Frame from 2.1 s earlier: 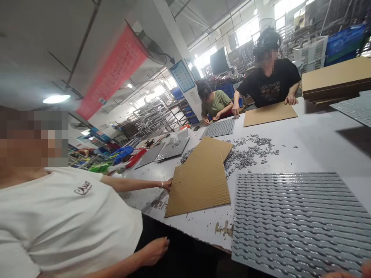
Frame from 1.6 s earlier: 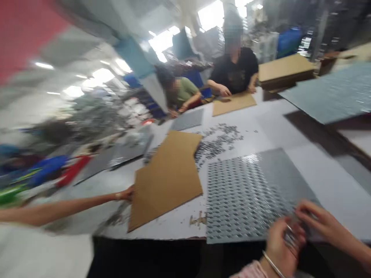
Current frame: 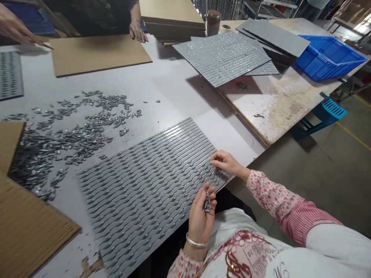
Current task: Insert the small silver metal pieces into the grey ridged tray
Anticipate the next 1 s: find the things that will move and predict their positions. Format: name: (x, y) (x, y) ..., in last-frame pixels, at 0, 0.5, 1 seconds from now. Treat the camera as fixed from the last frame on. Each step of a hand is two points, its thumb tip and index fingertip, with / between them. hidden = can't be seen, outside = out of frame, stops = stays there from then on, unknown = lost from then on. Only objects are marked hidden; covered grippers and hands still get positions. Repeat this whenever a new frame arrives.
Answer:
right hand: (210, 164)/(212, 165) (211, 159)/(213, 158) (208, 188)/(210, 188)

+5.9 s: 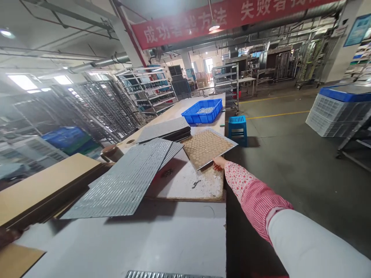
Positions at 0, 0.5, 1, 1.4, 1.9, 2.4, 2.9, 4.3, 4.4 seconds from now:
right hand: (211, 156)/(211, 159) outside outside (189, 269)/(192, 266) outside outside outside outside outside

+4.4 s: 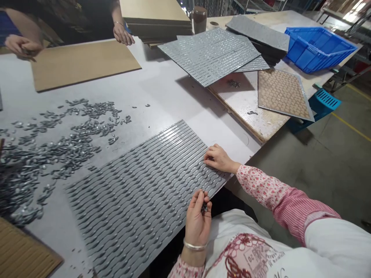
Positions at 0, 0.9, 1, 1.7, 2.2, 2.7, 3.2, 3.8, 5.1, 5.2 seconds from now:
right hand: (203, 164)/(206, 163) (209, 154)/(209, 154) (209, 153)/(209, 154) (208, 165)/(210, 165) (198, 163)/(198, 164) (195, 162)/(195, 163) (198, 177)/(199, 177) (201, 156)/(204, 154) (204, 165)/(205, 165) (203, 184)/(202, 181)

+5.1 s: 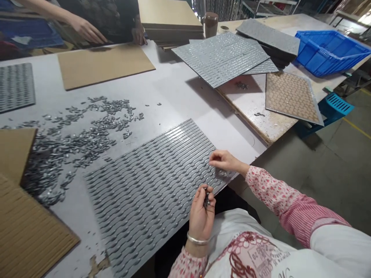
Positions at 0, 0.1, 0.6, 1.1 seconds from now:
handful of small silver metal pieces: (207, 199) (207, 197) (197, 200) (199, 201)
left hand: (205, 190)/(205, 187) (205, 189)/(205, 186) (199, 189)/(196, 188) (197, 191)/(199, 188)
right hand: (210, 163)/(211, 163) (208, 180)/(208, 178) (200, 187)/(200, 187) (202, 155)/(201, 157)

